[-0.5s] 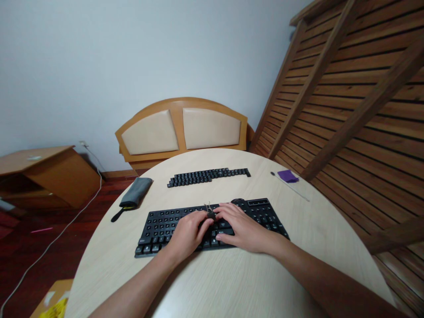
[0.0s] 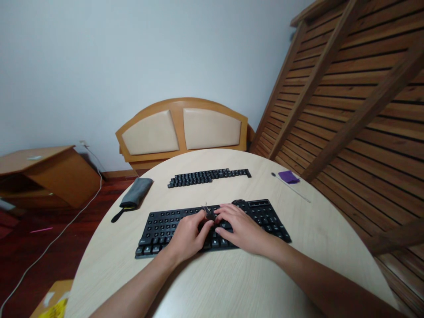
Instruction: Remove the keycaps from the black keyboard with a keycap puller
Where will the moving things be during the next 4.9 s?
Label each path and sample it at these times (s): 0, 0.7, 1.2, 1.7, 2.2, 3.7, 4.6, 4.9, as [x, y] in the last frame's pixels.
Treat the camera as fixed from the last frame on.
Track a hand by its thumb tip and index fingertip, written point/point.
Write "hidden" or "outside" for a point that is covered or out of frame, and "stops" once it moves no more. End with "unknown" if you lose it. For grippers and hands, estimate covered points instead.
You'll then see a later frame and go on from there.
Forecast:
small black keycap: hidden hidden hidden [214, 226] [212, 223] [215, 179] stops
left hand: [211, 221]/[209, 228] [209, 211]/[206, 218] stops
right hand: [217, 230]/[217, 227] [216, 228]/[216, 225] [218, 229]/[216, 222] [216, 229]/[214, 225] [214, 232]/[211, 226] [217, 180]/[214, 178] stops

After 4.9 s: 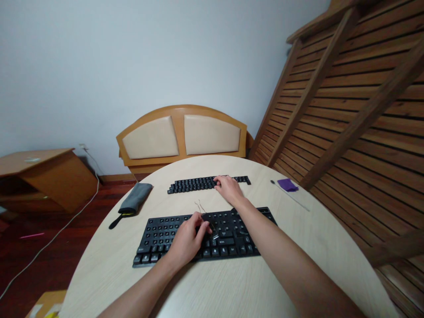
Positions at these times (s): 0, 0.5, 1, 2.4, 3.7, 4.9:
wide black keycap: hidden hidden [212, 240] [217, 230] [221, 179] [219, 185]
left hand: [209, 221]/[207, 228] [208, 222]/[205, 227] [207, 227]/[202, 231] [205, 222]/[207, 221] [204, 218]/[206, 217] [204, 218]/[206, 217]
right hand: [217, 187]/[214, 181] [225, 235]/[222, 230] [218, 245]/[214, 233] [218, 237]/[215, 232] [222, 176]/[220, 174] [219, 187]/[217, 184]

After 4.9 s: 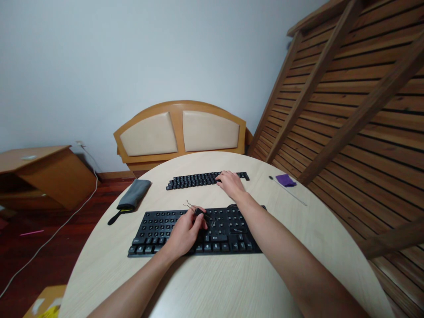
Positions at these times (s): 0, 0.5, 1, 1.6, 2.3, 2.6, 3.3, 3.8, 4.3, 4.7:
black keyboard: [203, 231] [203, 231] [199, 234] [176, 243] [170, 245] stops
black wire keycap puller: [198, 212] [198, 212] [194, 213] [206, 221] [211, 221] [212, 222] [214, 226] [212, 219] [209, 217] [207, 215]
left hand: [203, 213]/[205, 213] [203, 214]/[205, 213] [199, 214]/[201, 214] [212, 223]/[214, 231] [214, 227]/[216, 230] [215, 227]/[217, 232] [217, 231]/[216, 239] [215, 224]/[213, 234] [212, 222]/[212, 229] [210, 219]/[211, 227]
right hand: [218, 183]/[216, 180] [228, 180]/[225, 179] [233, 229]/[224, 211] [232, 232]/[222, 221] [222, 253]/[219, 233] [223, 245]/[220, 236] [225, 244]/[219, 238] [222, 240]/[219, 238] [222, 236]/[218, 229] [221, 234]/[216, 229]

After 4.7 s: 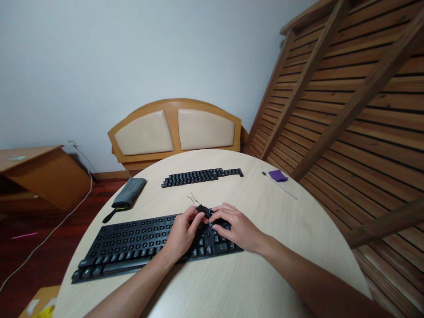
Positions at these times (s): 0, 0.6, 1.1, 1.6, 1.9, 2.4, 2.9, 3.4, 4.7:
small black keycap: hidden hidden hidden [211, 227] [211, 227] [212, 217] [211, 218] [236, 195] [231, 176]
right hand: [215, 227]/[210, 223] [213, 233]/[208, 227] [211, 233]/[209, 227] [210, 234]/[207, 229] [209, 234]/[208, 230] [213, 220]/[211, 221] [212, 224]/[210, 220] [235, 198]/[233, 193] [234, 178]/[230, 175]

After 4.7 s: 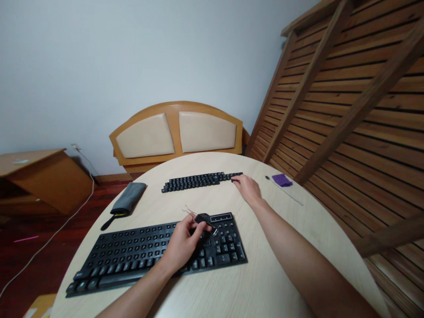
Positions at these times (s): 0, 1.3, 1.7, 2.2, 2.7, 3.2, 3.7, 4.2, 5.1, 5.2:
black keyboard: [164, 249] [162, 251] [155, 255] stops
black wire keycap puller: [199, 219] [203, 223] [205, 224] [206, 225] [207, 225] [210, 233] [206, 224] [202, 218] [191, 212] [190, 212]
small black keycap: hidden hidden hidden hidden hidden hidden [215, 240] [213, 236] [204, 224] [202, 222]
left hand: [206, 221]/[205, 226] [209, 228]/[211, 232] [207, 230]/[206, 236] [208, 231]/[210, 235] [209, 230]/[208, 235] [213, 241]/[209, 244] [209, 229]/[206, 238] [206, 224]/[203, 231] [199, 216]/[196, 221] [198, 215]/[195, 220]
right hand: [235, 182]/[232, 179] [227, 221]/[223, 216] [223, 223]/[218, 219] [226, 242]/[219, 236] [225, 244]/[219, 238] [223, 245]/[217, 238] [217, 246]/[215, 239] [219, 241]/[215, 237] [209, 223]/[203, 223] [207, 222]/[203, 224]

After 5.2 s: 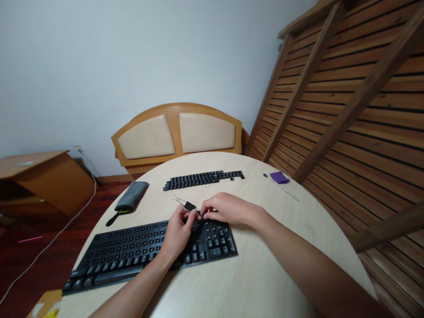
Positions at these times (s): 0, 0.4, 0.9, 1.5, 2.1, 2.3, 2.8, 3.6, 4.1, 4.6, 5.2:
black keyboard: [158, 247] [158, 247] [158, 247] [158, 247] [158, 247] [158, 247] [158, 247] [159, 237] stops
black wire keycap puller: [190, 207] [187, 207] [189, 208] [190, 208] [190, 209] [191, 209] [197, 212] [199, 220] [202, 222] stops
small black keycap: [202, 215] [202, 208] [224, 183] [237, 178] stops
left hand: [198, 209]/[195, 214] [196, 206]/[194, 209] [198, 208]/[195, 211] [198, 208]/[195, 211] [198, 209]/[195, 211] [198, 209]/[196, 212] [204, 215]/[202, 219] [205, 224]/[205, 224] [207, 227]/[209, 226] [205, 224]/[202, 230] [207, 224]/[208, 228]
right hand: [207, 216]/[203, 218] [203, 207]/[203, 208] [225, 183]/[223, 182] [239, 180]/[236, 178] [237, 179]/[234, 177] [237, 179]/[234, 176] [237, 177]/[234, 172] [216, 212]/[211, 213] [217, 217]/[208, 212] [223, 232]/[216, 228] [222, 234]/[216, 230]

